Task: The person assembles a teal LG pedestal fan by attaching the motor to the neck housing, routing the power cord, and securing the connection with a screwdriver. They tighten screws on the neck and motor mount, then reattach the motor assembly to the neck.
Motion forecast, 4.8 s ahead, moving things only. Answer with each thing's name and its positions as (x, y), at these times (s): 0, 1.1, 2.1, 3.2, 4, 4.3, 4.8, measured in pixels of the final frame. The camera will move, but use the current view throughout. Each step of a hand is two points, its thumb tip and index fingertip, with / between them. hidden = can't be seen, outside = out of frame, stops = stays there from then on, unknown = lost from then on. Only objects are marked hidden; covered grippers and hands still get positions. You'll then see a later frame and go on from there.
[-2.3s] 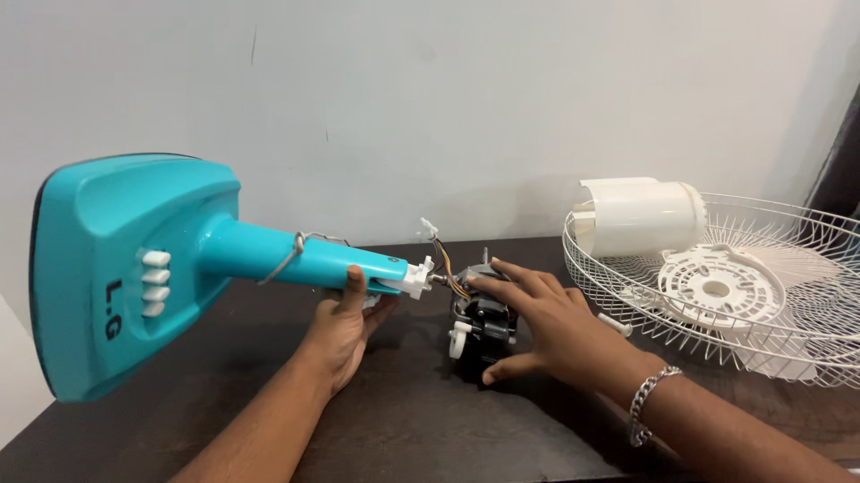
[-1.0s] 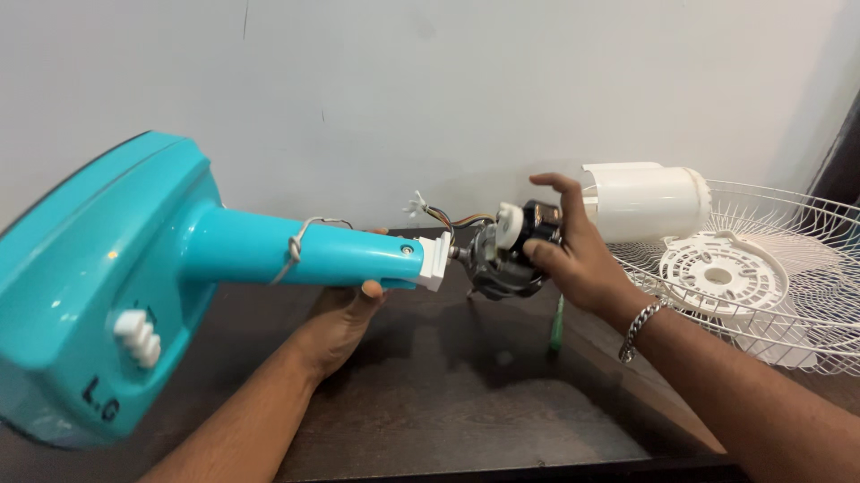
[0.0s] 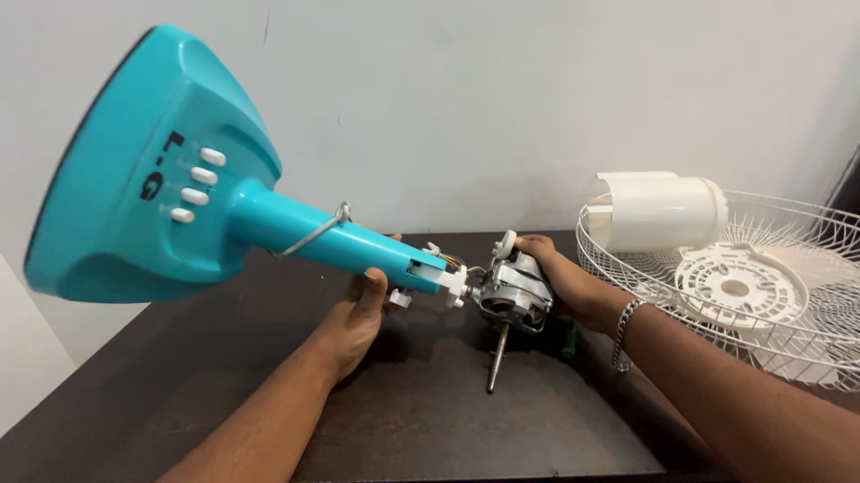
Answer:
teal fan stand with base: (239, 215) (247, 248) (249, 247) (248, 254) stops
metal fan motor: (515, 293) (501, 293) (484, 320) stops
green screwdriver: (568, 341) (568, 341) (551, 242) (460, 250) (442, 241) (437, 251) (428, 260)
white power cord: (329, 225) (308, 270) stops
left hand: (370, 276)/(391, 248) (390, 265)/(400, 270) (386, 261)/(394, 265) stops
right hand: (521, 244)/(512, 252) (509, 236)/(525, 240) (509, 247)/(501, 217) (438, 259)/(450, 249) (423, 250)/(404, 206) (448, 250)/(419, 188) (420, 257)/(397, 229)

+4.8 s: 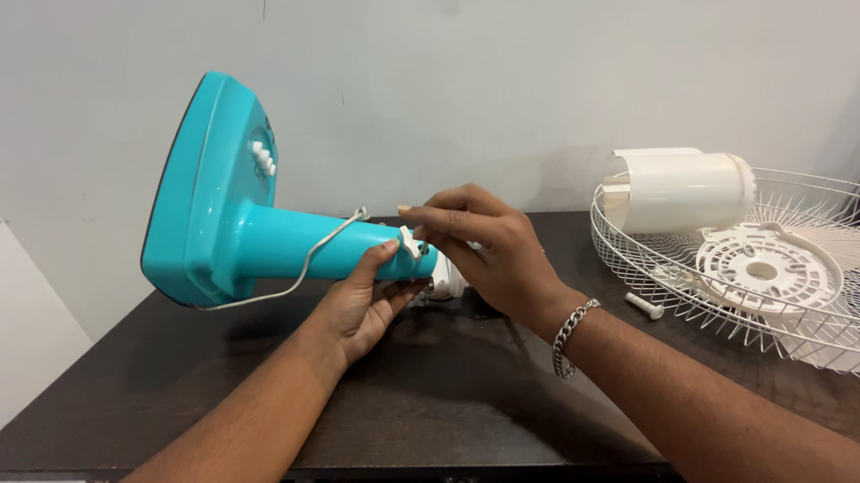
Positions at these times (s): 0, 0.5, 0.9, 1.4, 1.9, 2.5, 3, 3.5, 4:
right hand: (423, 236)/(398, 207) (432, 243)/(415, 211) (423, 235)/(406, 199) (419, 238)/(401, 206) (454, 225)/(431, 191) (439, 229)/(414, 207) (442, 227)/(427, 208) (451, 244)/(417, 209) (431, 237)/(431, 213)

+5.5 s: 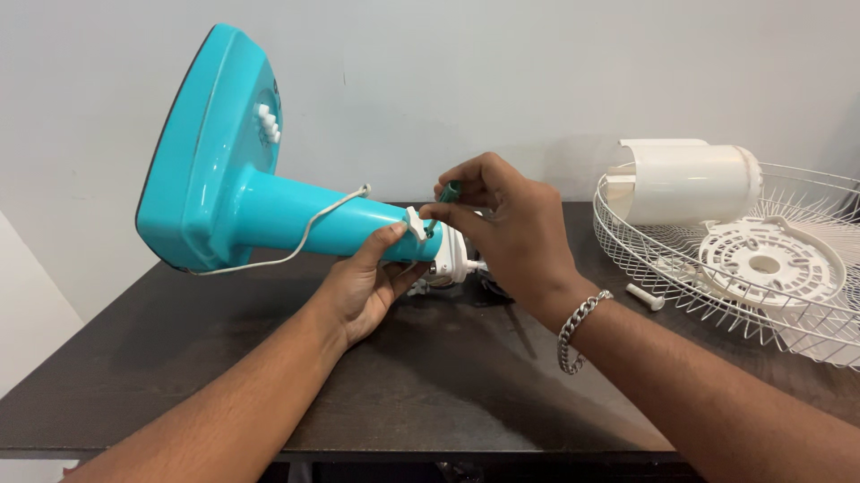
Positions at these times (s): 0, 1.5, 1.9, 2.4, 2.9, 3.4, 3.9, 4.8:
teal fan stand with base: (245, 204) (269, 195) (268, 198) (261, 184) (260, 175) (239, 158) (247, 171) (246, 193)
metal fan motor: (489, 280) (489, 280) (508, 251) (512, 250) (515, 244) (518, 244) (517, 238) (513, 236)
green screwdriver: (445, 200) hidden hidden hidden hidden hidden (668, 309) (668, 309)
white power cord: (312, 220) (308, 224) (310, 226) (309, 214) (309, 202) (339, 188) (339, 186) (338, 195)
left hand: (399, 226)/(406, 224) (374, 217)/(383, 231) (375, 219)/(384, 231) (374, 222)/(379, 226) (348, 211)/(364, 217) (338, 223)/(362, 203) (355, 221)/(353, 202) (359, 224)/(357, 216)
right hand: (433, 210)/(448, 187) (574, 274)/(568, 263) (521, 237)/(530, 232) (522, 228)/(527, 231) (516, 248)/(510, 217) (523, 240)/(522, 220) (522, 244)/(524, 228) (526, 250)/(531, 225)

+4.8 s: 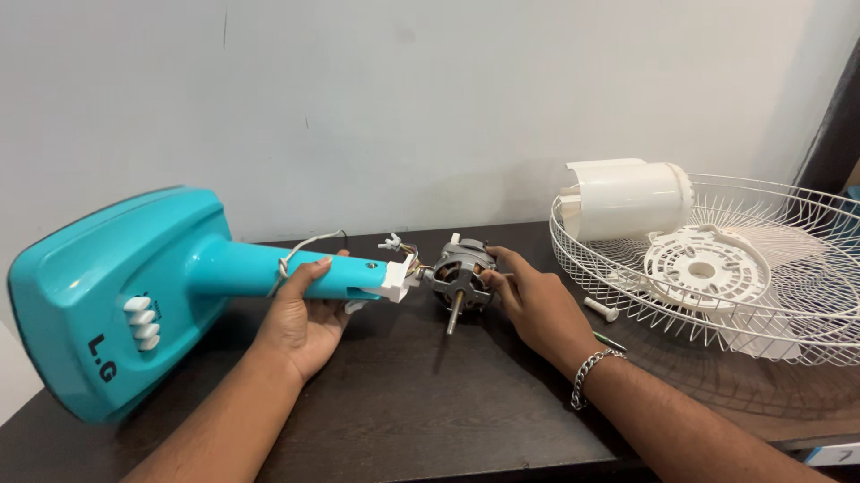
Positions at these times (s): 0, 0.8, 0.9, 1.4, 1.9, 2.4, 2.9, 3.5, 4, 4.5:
metal fan motor: (464, 275) (463, 274) (463, 274) (462, 269) (461, 271) (443, 281) stops
white power cord: (296, 250) (310, 243) (310, 243) (296, 241) (250, 124) (323, 323) (202, 343) (538, 386) (342, 360) (439, 401)
left hand: (327, 263)/(326, 253) (361, 301)/(311, 328) (348, 251)/(303, 267) (347, 210)/(332, 197) (282, 120)/(313, 121) (359, 357)/(380, 361) (300, 208)/(332, 249) (438, 472)/(475, 459) (297, 104)/(337, 139) outside
right hand: (490, 276)/(494, 251) (483, 273)/(491, 248) (477, 273)/(488, 247) (488, 289)/(517, 290) (478, 283)/(497, 279) (370, 250)/(359, 270) (349, 412)/(289, 407) (460, 90)/(429, 119) (384, 224)/(358, 296) (395, 172)/(368, 179)

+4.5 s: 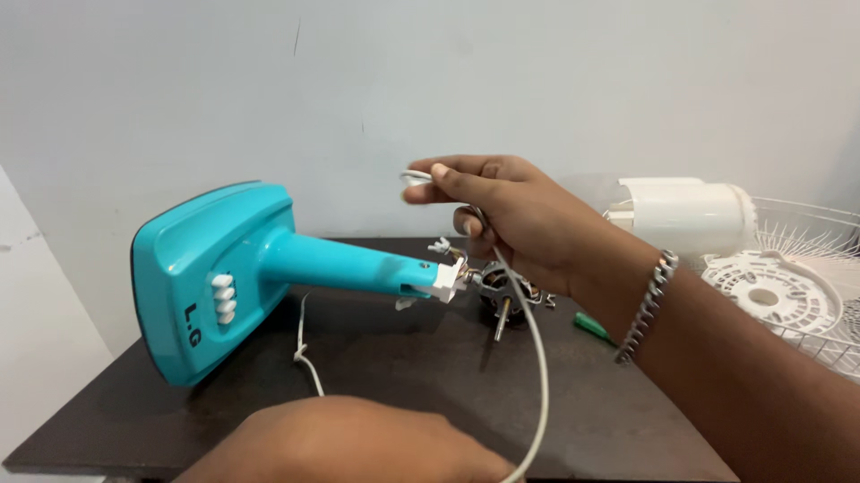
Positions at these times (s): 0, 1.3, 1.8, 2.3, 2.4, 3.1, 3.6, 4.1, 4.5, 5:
white power cord: (540, 356) (320, 368) (388, 295) (392, 319) (418, 367) (417, 439) (441, 409) (361, 360) (365, 341) (345, 341)
left hand: outside (330, 327)/(323, 324) (391, 335)/(360, 347) unknown
right hand: (453, 176)/(425, 181) outside/(349, 418) (410, 300)/(400, 295) (430, 222)/(428, 215) (420, 272)/(410, 263) (427, 353)/(416, 345) (389, 326)/(418, 351) (364, 429)/(376, 324) (388, 363)/(375, 324) (409, 348)/(389, 333)

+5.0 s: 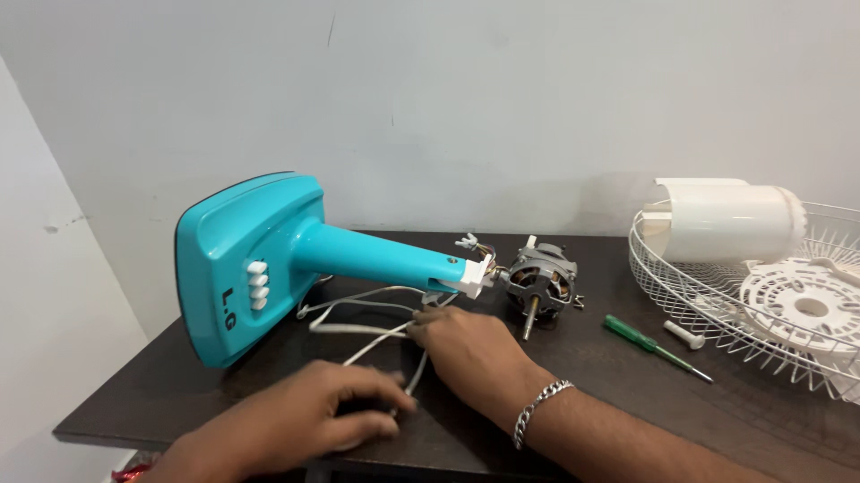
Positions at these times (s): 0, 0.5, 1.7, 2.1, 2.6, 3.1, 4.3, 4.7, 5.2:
teal fan stand with base: (302, 250) (302, 250) (302, 250) (302, 250) (300, 244) (281, 243) (266, 223) (261, 224) (270, 231)
metal fan motor: (540, 278) (540, 278) (536, 276) (541, 272) (540, 266) (530, 263) (534, 280) (538, 280) (547, 275)
white power cord: (376, 335) (386, 234) (391, 234) stops
left hand: (390, 441)/(406, 429) (391, 310)/(391, 296) (391, 316)/(357, 292) (401, 311)/(380, 305) (460, 264)/(458, 282) (431, 244)/(457, 250) (468, 255)/(477, 234) (479, 255)/(491, 238) (472, 258)/(460, 261)
right hand: (435, 346)/(414, 330) (431, 342)/(447, 338) (527, 321)/(551, 244) (522, 314)/(553, 247) (527, 304)/(556, 232) (514, 298)/(545, 241) (510, 328)/(546, 238) (537, 296)/(554, 248) (552, 284)/(560, 243)

